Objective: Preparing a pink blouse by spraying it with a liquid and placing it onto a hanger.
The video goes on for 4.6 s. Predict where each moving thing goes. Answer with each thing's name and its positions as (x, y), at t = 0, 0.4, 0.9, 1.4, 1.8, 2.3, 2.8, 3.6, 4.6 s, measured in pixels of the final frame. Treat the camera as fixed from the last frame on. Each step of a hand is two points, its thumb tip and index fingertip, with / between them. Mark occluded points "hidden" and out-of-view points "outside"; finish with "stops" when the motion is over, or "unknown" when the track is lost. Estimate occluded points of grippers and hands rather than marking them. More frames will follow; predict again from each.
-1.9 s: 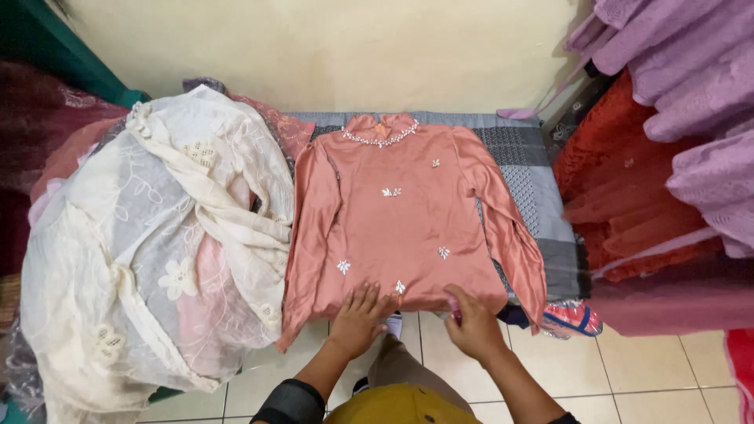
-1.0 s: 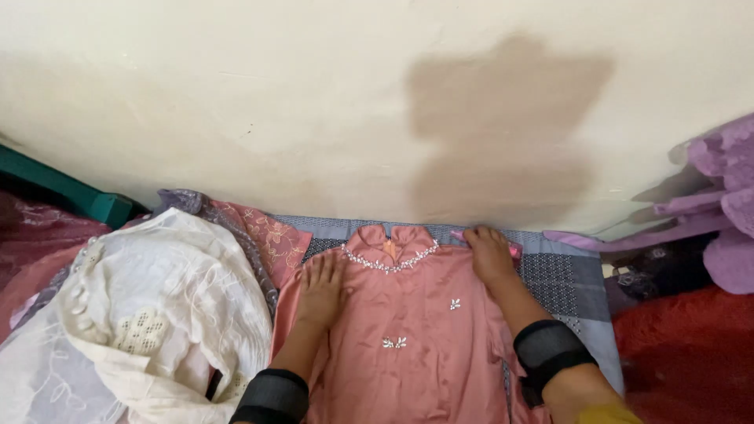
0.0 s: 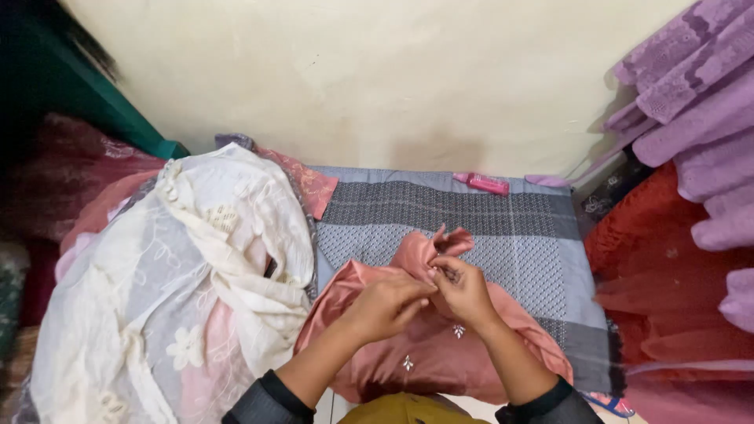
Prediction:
pink satin blouse: (426, 327) (435, 378) outside outside outside outside (445, 307) (414, 265) (411, 287)
pink spray bottle: (484, 183) (484, 183) (484, 183) (484, 183) (484, 183) (484, 183) (483, 183) (481, 185) (436, 353)
left hand: (421, 308)/(433, 286) (415, 389)/(420, 383) outside outside outside outside (338, 221)/(306, 215) (363, 209)/(364, 196) (361, 420)/(363, 372)
right hand: (432, 271)/(430, 263) outside outside outside outside outside (627, 206)/(643, 224) (472, 187)/(478, 174) (420, 362)/(419, 316)

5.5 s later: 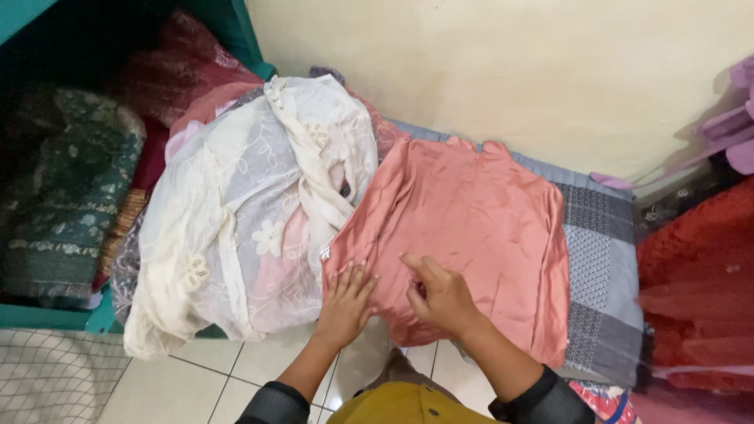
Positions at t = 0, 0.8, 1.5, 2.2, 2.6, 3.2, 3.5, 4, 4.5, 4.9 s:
pink spray bottle: (421, 289) (509, 166) (509, 250) (464, 403) (512, 381) (543, 259) (553, 226) (606, 233) (542, 283) (464, 348)
left hand: (373, 310)/(376, 275) (408, 258)/(403, 224) (386, 309)/(391, 270) (381, 385)/(400, 337) (410, 368)/(421, 323) (447, 286)/(451, 257) (462, 269)/(465, 241) (479, 287)/(488, 259) (435, 320)/(447, 289) (390, 370)/(404, 328)
right hand: (410, 288)/(401, 260) (494, 167)/(504, 143) (498, 247)/(515, 223) (453, 399)/(457, 366) (496, 375)/(505, 346) (529, 263)/(540, 239) (536, 232)/(546, 209) (586, 235)/(607, 217) (525, 283)/(540, 258) (453, 344)/(458, 313)

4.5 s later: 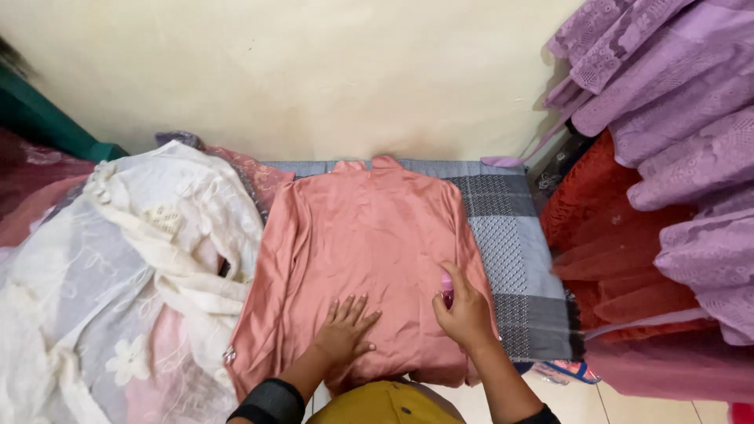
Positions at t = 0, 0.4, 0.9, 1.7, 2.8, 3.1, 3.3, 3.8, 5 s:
pink satin blouse: (368, 271) (368, 271) (368, 271) (368, 271) (368, 271) (381, 249) (381, 247) (367, 289) (414, 410)
pink spray bottle: (448, 294) (385, 392) outside (490, 291) (448, 157) (451, 164) stops
left hand: (373, 351)/(378, 312) (340, 423)/(344, 373) outside/(359, 383) (367, 339)/(365, 300) (346, 187)/(332, 161) (319, 181)/(306, 168) (321, 177)/(316, 178) (371, 251)/(372, 244) (279, 419)/(273, 422)
right hand: (438, 293)/(444, 263) (378, 391)/(373, 356) outside/(454, 410) (478, 289)/(490, 263) (438, 169)/(422, 150) (433, 170)/(421, 161) (428, 172)/(426, 163) (375, 225)/(372, 221) (509, 386)/(505, 378)

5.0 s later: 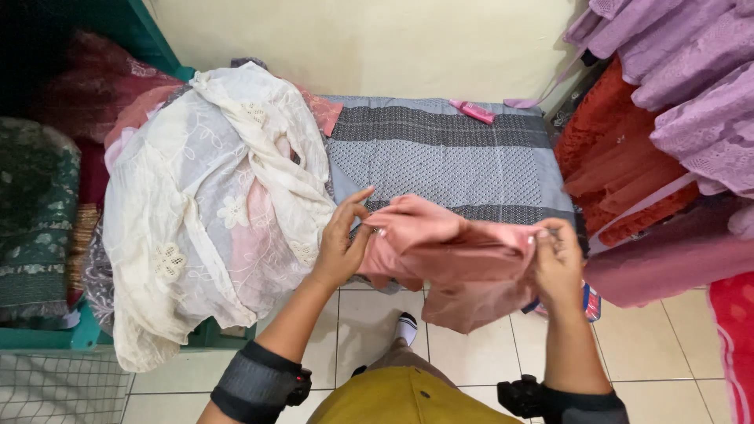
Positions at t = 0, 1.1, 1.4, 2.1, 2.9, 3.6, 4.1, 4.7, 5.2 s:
pink satin blouse: (457, 259) (452, 235) (437, 195) (429, 213) (434, 225) (436, 220) (436, 218) (435, 198) (389, 200)
left hand: (371, 220)/(370, 217) (387, 160)/(359, 152) (380, 117)/(365, 115) (383, 156)/(383, 155) (420, 236)/(423, 231) (428, 223)/(440, 213) (431, 227)/(435, 224) (434, 211)/(430, 187) (375, 219)/(371, 207)
right hand: (535, 231)/(532, 227) (552, 184)/(559, 188) (491, 124)/(503, 127) (458, 161)/(458, 156) (434, 229)/(423, 217) (435, 220)/(433, 219) (430, 219)/(430, 219) (436, 187)/(433, 169) (417, 197)/(409, 187)

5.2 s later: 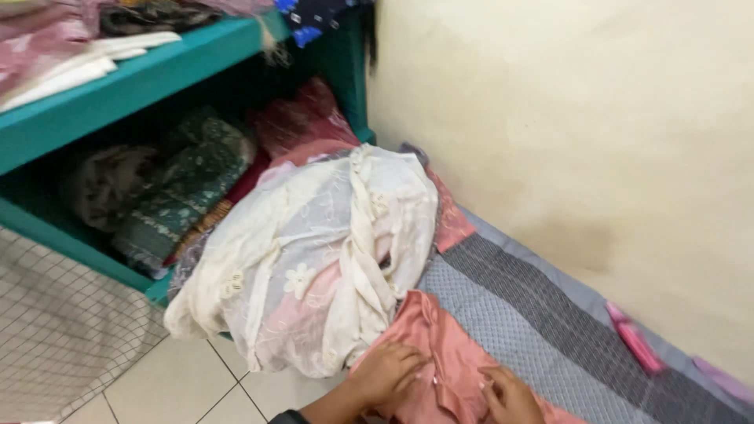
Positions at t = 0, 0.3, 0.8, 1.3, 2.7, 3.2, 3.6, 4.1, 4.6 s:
pink satin blouse: (445, 371) (393, 323) (393, 323) (393, 323) (393, 323) (393, 323) (486, 392) (509, 395) (519, 404)
light gray plastic hanger: hidden outside outside outside (354, 159) (536, 385) outside (520, 377) (535, 329)
left hand: (418, 377)/(425, 362) (295, 310)/(296, 291) (63, 41)/outside (105, 35)/(82, 1) (282, 222)/(287, 200) (439, 350)/(447, 342) (442, 379)/(446, 372) (485, 352)/(485, 350) (478, 331)/(474, 321)
right hand: (487, 381)/(486, 363) (432, 272)/(424, 254) outside outside (347, 163)/(390, 109) (533, 371)/(542, 382) outside (507, 377)/(517, 375) (476, 415)/(492, 402)

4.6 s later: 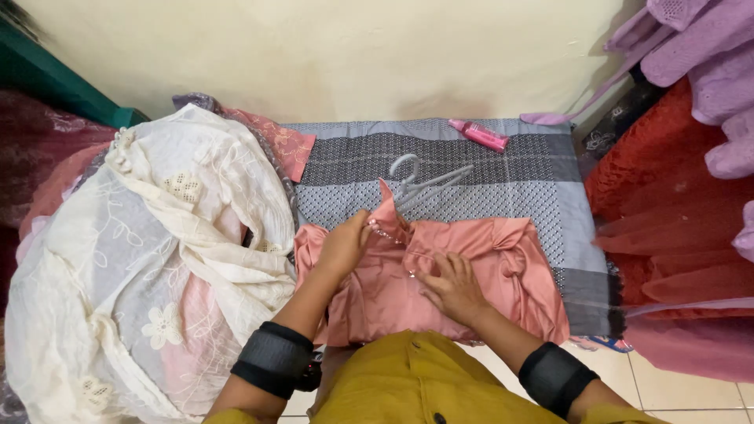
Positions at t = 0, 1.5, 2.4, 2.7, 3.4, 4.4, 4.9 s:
pink satin blouse: (430, 277) (434, 267) (423, 263) (418, 274) (429, 290) (420, 290) (435, 289)
light gray plastic hanger: (415, 188) (440, 234) (417, 232) (415, 242) (413, 314) stops
left hand: (376, 228)/(368, 222) (372, 260)/(370, 255) (367, 252)/(355, 256) (366, 256)/(358, 257) (370, 300)/(379, 295) (412, 247)/(422, 239) (405, 247)/(409, 245)
right hand: (419, 289)/(423, 271) (517, 209)/(493, 210) (494, 213)/(505, 228) (491, 225)/(499, 238) (444, 276)/(454, 273) (423, 250)/(421, 242) (431, 303)/(437, 299)

